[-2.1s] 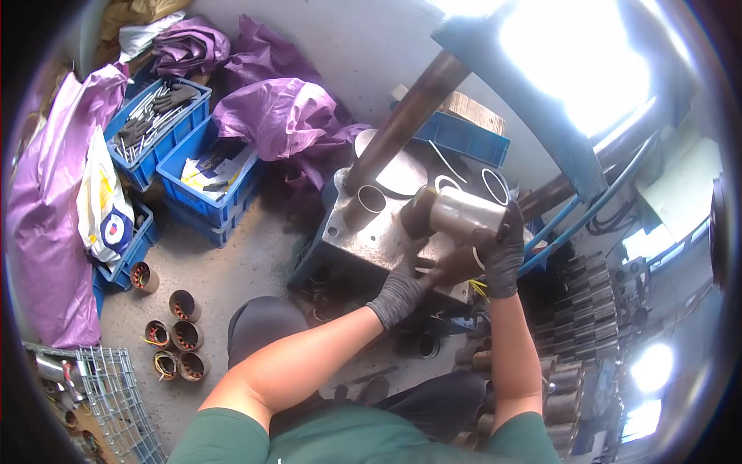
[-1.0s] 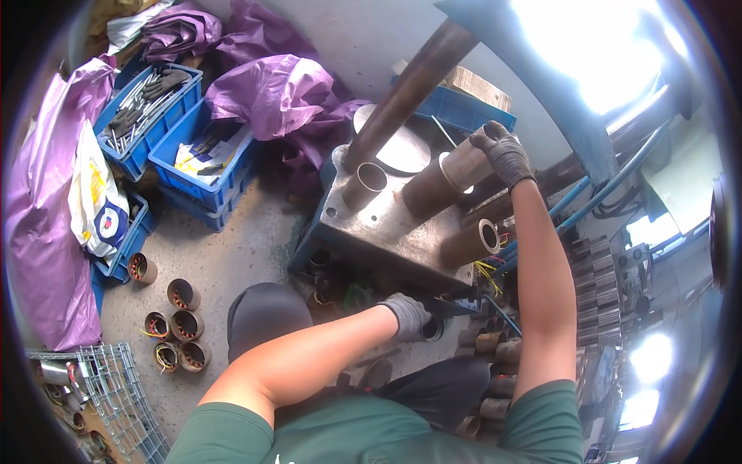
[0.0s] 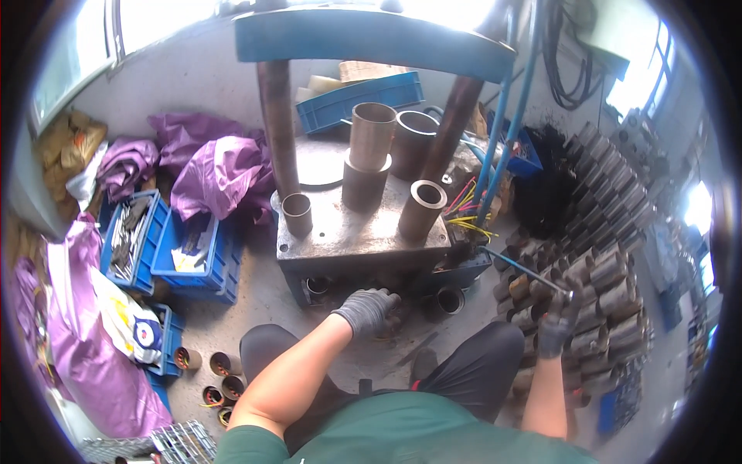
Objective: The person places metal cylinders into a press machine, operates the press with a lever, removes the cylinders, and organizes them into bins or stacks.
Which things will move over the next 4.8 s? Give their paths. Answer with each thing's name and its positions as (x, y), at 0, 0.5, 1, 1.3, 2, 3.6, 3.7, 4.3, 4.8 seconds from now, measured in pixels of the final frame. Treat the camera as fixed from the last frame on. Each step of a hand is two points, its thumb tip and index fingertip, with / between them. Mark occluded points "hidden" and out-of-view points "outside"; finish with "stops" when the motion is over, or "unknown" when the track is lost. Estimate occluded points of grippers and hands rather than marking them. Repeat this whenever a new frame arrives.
thick-walled brownish steel cylinder: (421, 210) (421, 210) (419, 207) (408, 243) (365, 86) (379, 105) stops
small thin-walled steel tube: (298, 215) (298, 215) (298, 215) (298, 215) (298, 215) (338, 142) (349, 126) (377, 67) (377, 65)
blue lever with chrome ball knob: (527, 273) (513, 231) (524, 235) (531, 238) (539, 239) (529, 245) (529, 244) (516, 272) (506, 293)
left hand: (395, 322)/(395, 303) (388, 274)/(381, 251) (431, 216)/(411, 198) (400, 237)/(387, 219) (372, 79)/(349, 58) (340, 155)/(322, 138) (351, 137)/(334, 120) (388, 85)/(350, 72) (390, 83)/(350, 71)
right hand: (559, 292)/(570, 277) (562, 190)/(569, 195) (578, 202)/(575, 201) (581, 202)/(581, 195) (586, 199)/(578, 190) (559, 200)/(554, 207) (558, 202)/(555, 208) (537, 319)/(534, 306) (512, 342)/(521, 344)

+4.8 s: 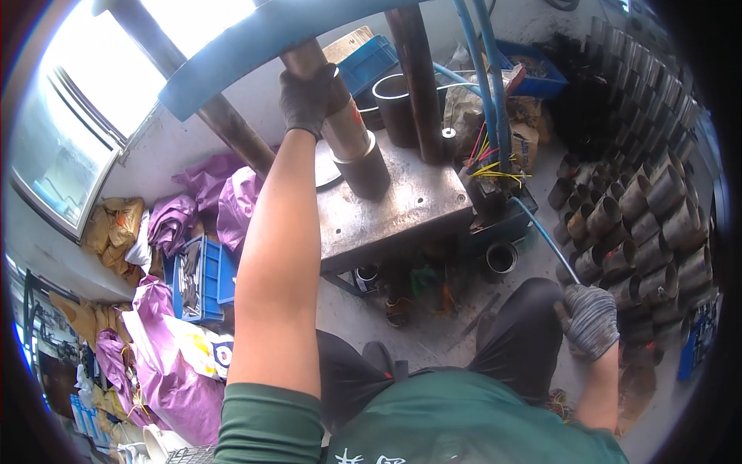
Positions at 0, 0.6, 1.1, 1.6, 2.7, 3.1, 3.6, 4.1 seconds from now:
small thin-walled steel tube: (305, 61) (307, 67) (309, 74) (316, 81) (322, 91) (323, 83) (292, 155) (302, 217)
blue lever with chrome ball knob: (550, 244) (550, 242) (548, 242) (549, 243) (545, 179) (542, 147) stops
left hand: (335, 67)/(298, 74) (338, 68)/(299, 75) (347, 80)/(302, 79) (345, 86)/(307, 86) (346, 95)/(309, 86) (347, 97)/(310, 82) (307, 158)/(282, 146) (314, 209)/(291, 190)
right hand: (559, 305)/(571, 306) (559, 301)/(575, 305) (563, 299)/(573, 299) (562, 303)/(573, 301) (550, 121)/(558, 113) (512, 73)/(524, 57) (526, 75)/(536, 64) (523, 71)/(538, 75)

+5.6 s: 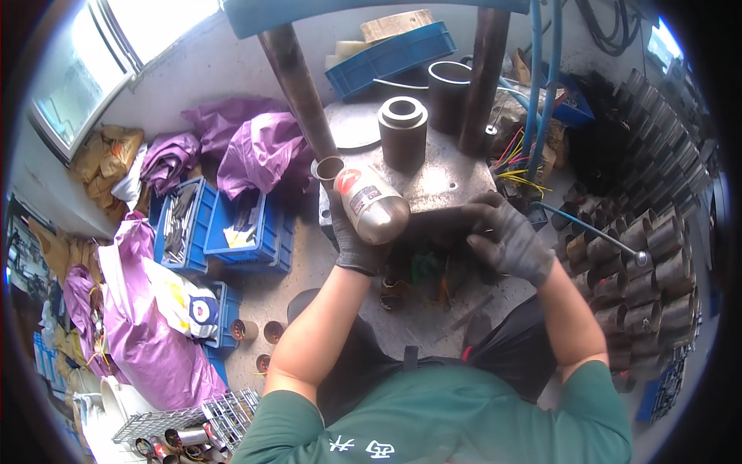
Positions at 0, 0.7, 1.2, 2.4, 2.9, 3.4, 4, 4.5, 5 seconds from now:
shiny steel motor shell with red label: (371, 203) (393, 204) (435, 233) (456, 244) (559, 286) (608, 354) (609, 347) hidden hidden
thick-walled brownish steel cylinder: (402, 113) (402, 113) (402, 113) (402, 113) (402, 113) (402, 113) (402, 113) (402, 113) (422, 119)
left hand: (325, 192)/(366, 176) (422, 236)/(375, 182) (442, 258)/(416, 202) (435, 260)/(444, 228) (423, 279)/(438, 261) (423, 286)/(440, 270) (429, 289)/(446, 269) (436, 266)/(446, 246) (447, 267)/(455, 245)
right hand: (472, 245)/(467, 215) (453, 228)/(441, 225) (459, 230)/(443, 212) (479, 239)/(466, 225) (563, 294)/(559, 293) (609, 364)/(606, 366) (599, 343)/(590, 341) (464, 194)/(461, 161) (387, 128)/(384, 102)

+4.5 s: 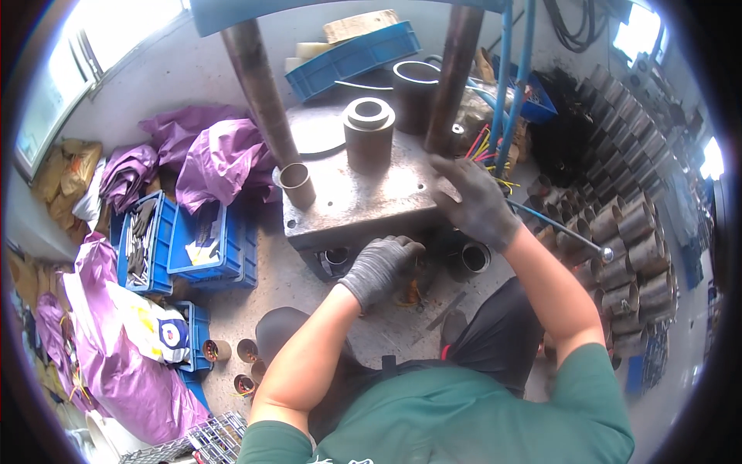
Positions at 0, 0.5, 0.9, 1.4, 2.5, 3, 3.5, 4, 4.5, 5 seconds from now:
thick-walled brownish steel cylinder: (368, 114) (390, 120) (408, 125) hidden (464, 192) (473, 193) (459, 177) (436, 162) stops
wide dark steel sleeve: (369, 145) (367, 152) (381, 146) (429, 185) (415, 180) (415, 173) (402, 183) (366, 144) stops
round motor stator with copper windings: hidden hidden hidden (360, 148) (357, 204) (348, 205) (348, 205) (348, 205) (345, 205) (426, 236)
left hand: (413, 269)/(421, 249) (423, 270)/(430, 246) (425, 279)/(432, 255) (386, 214)/(377, 196) (344, 210)/(338, 191) (457, 175)/(457, 157) (417, 197)/(413, 179) (338, 142)/(328, 137) (335, 214)/(333, 192) (397, 242)/(406, 219)
right hand: (440, 195)/(436, 162) (354, 130)/(351, 103) (390, 160)/(389, 112) (444, 180)/(456, 152) (464, 168)/(459, 166) (497, 174)/(488, 180) (458, 184)/(458, 147) (448, 169)/(452, 137) (435, 211)/(434, 199) (426, 240)/(421, 218)

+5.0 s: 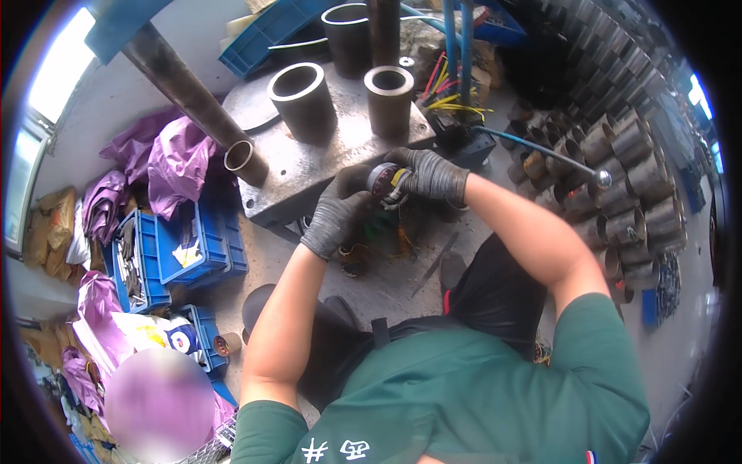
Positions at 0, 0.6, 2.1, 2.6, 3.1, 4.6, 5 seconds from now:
wide dark steel sleeve: (304, 103) (304, 103) (304, 103) (304, 103) (304, 103) (324, 79) (329, 80)
round motor stator with copper windings: (388, 184) (543, 291) hidden hidden hidden hidden hidden
small dark rag: hidden hidden hidden hidden hidden (294, 143) (312, 137)
left hand: (362, 197)/(368, 170) (343, 203)/(352, 187) (336, 204)/(337, 193) (276, 158)/(274, 151) (285, 155)/(281, 147) (308, 156)/(309, 144) (342, 148)/(311, 130)
right hand: (396, 187)/(388, 165) (547, 289)/(552, 276) (569, 334)/(572, 330) (470, 211)/(463, 205) (353, 225)/(351, 219) (291, 59)/(297, 50) (301, 51)/(312, 44)

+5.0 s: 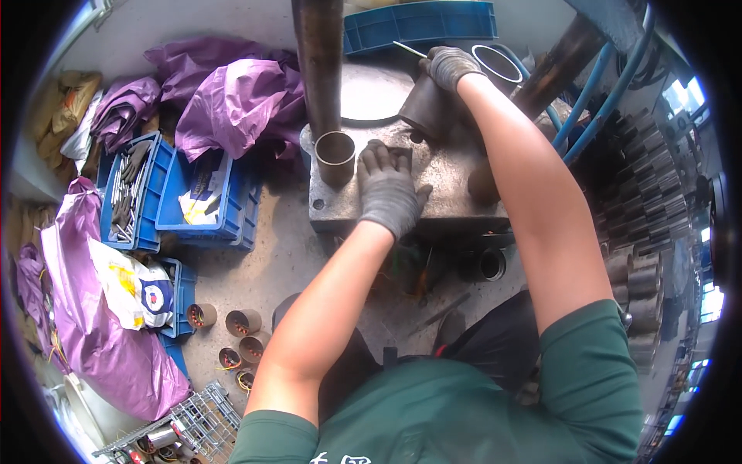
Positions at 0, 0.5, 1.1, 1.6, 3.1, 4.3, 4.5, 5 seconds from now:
wide dark steel sleeve: (430, 104) (421, 103) (417, 107) (421, 142) (463, 209) stops
small dark rag: (397, 157) (436, 169) (389, 154) (380, 153) (409, 95) (382, 204) (417, 129) (426, 120)
left hand: (422, 183)/(398, 148) (442, 196)/(447, 188) (396, 178)/(398, 175) (377, 164)/(385, 160) (412, 101)/(415, 92) (393, 210)/(395, 216) (420, 134)/(421, 132) (416, 126)/(417, 120)
right hand: (422, 62)/(432, 60) (407, 58)/(417, 59) (397, 65)/(406, 58) (409, 132)/(396, 101) (458, 253)/(460, 239) (458, 248)/(458, 231) (457, 249)/(458, 232) (455, 256)/(456, 239)

